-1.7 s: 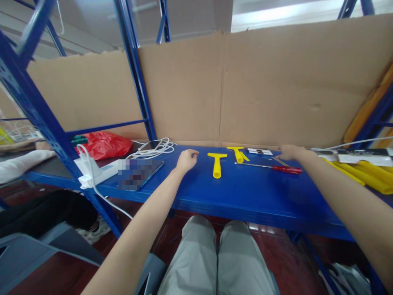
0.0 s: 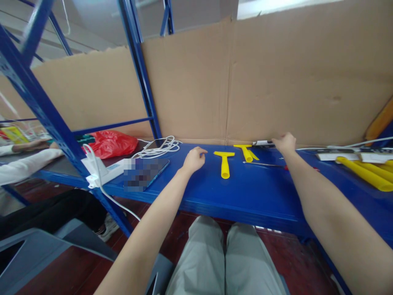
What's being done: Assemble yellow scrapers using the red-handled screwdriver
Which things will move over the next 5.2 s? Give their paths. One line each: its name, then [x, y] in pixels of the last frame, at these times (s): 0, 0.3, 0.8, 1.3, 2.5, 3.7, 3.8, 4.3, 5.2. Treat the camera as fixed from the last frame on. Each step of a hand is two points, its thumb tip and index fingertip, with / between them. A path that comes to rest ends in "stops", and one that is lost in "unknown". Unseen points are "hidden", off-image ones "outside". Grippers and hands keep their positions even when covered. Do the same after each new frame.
yellow scraper: [225, 164] [225, 164] [225, 164] [225, 164] [234, 164] [229, 164] [229, 164] [212, 151] [228, 155]
black and white packaging card: [263, 143] [266, 142] [280, 143] [248, 135] [238, 142] [243, 140] [241, 139] [238, 142] [225, 149]
left hand: [201, 155]/[208, 153] [201, 155]/[208, 153] [201, 155]/[208, 153] [213, 149]/[216, 147] [232, 159]/[222, 162] [227, 164]/[231, 160] [226, 163]/[230, 160] [210, 154]/[212, 145] [213, 156]/[215, 153]
right hand: [272, 140]/[277, 137] [277, 137]/[282, 133] [290, 138]/[292, 134] [261, 137]/[260, 129] [248, 145]/[251, 147] [252, 138]/[256, 142] [252, 136]/[257, 141] [250, 136]/[254, 144] [234, 147]/[240, 151]

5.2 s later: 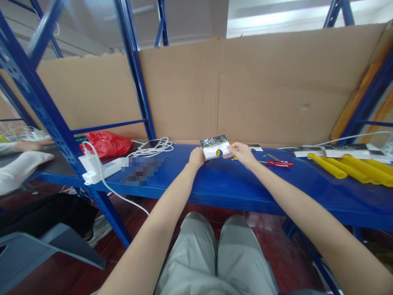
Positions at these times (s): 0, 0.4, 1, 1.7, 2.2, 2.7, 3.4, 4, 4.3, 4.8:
yellow scraper: [218, 153] [217, 155] [222, 150] [222, 154] [223, 155] [222, 152] [226, 159] [233, 165] [234, 166] [239, 168]
black and white packaging card: [216, 147] [215, 149] [218, 142] [218, 141] [217, 143] [218, 140] [218, 144] [223, 150] [223, 150] [220, 155]
left hand: [205, 155]/[207, 152] [213, 154]/[216, 148] [216, 145]/[218, 142] [221, 146]/[218, 143] [216, 142]/[213, 136] [208, 138]/[201, 134] [208, 142]/[205, 138] [214, 150]/[209, 149] stops
right hand: [223, 145]/[228, 149] [222, 147]/[228, 150] [227, 141]/[232, 146] [222, 147]/[227, 144] [220, 153]/[225, 142] [220, 153]/[225, 141] [222, 155]/[225, 143] [224, 153]/[228, 143] stops

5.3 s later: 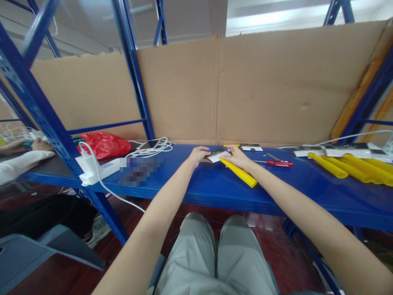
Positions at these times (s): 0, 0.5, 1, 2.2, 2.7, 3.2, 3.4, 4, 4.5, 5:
yellow scraper: [234, 169] [235, 171] [236, 169] [345, 167] [328, 165] stops
black and white packaging card: [218, 156] [213, 157] [214, 153] [322, 150] stops
yellow scraper handle: [231, 147] [231, 147] [231, 147] [231, 147] [231, 147] [231, 147] [231, 147] [231, 147] [240, 149] [239, 150]
left hand: [212, 154]/[210, 149] [209, 155]/[209, 150] [207, 148]/[207, 147] [206, 151]/[205, 148] [206, 152]/[206, 149] [205, 156]/[208, 153] [205, 154]/[208, 153] [232, 157]/[240, 150] [248, 158]/[252, 148] [255, 156]/[256, 151]
right hand: [220, 156]/[223, 146] [222, 165]/[217, 159] [223, 164]/[215, 161] [329, 154]/[324, 154] [316, 149]/[316, 153] [295, 140]/[291, 139] [288, 144]/[284, 141] [273, 149]/[268, 144] [272, 151]/[266, 150] [269, 152]/[263, 153]

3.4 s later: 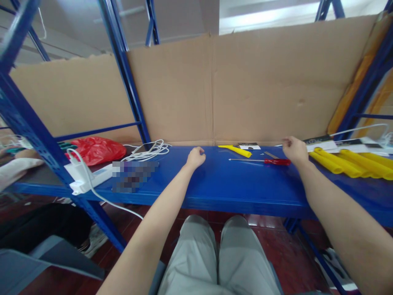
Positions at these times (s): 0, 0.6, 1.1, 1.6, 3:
yellow scraper handle: [237, 150] [237, 150] [234, 149] [234, 149] [204, 158]
left hand: [202, 155]/[205, 154] [229, 157]/[238, 149] [246, 157]/[249, 147] [252, 154]/[253, 150] [189, 164]/[191, 162]
right hand: [285, 142]/[281, 139] [270, 147]/[265, 142] [269, 149]/[263, 148] [267, 150]/[261, 151] [267, 151]/[261, 152]

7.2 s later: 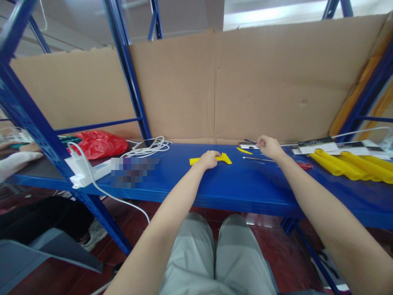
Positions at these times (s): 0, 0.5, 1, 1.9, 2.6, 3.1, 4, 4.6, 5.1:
metal scraper blade: [251, 142] [236, 152] [237, 150] [234, 159] [234, 158] [235, 158] [233, 157] [237, 157] [236, 154]
right hand: [259, 145]/[257, 145] [236, 156]/[240, 154] [236, 154]/[241, 153] [237, 162]/[237, 161] [239, 161]/[237, 160] [234, 159]/[235, 156] [234, 159]/[233, 153] [236, 157]/[233, 148] [236, 155]/[237, 147]

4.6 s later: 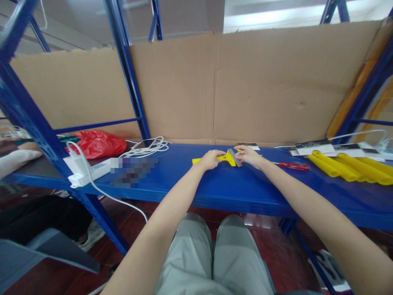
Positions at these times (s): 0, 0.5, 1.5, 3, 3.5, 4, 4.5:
left hand: [221, 160]/[227, 154] [221, 160]/[226, 153] [219, 161]/[232, 159] stops
right hand: [235, 158]/[232, 148] [235, 156]/[235, 148] [234, 157]/[233, 152] [253, 150]/[250, 151] [244, 153]/[244, 158] [242, 154]/[242, 159] [239, 155]/[240, 158]

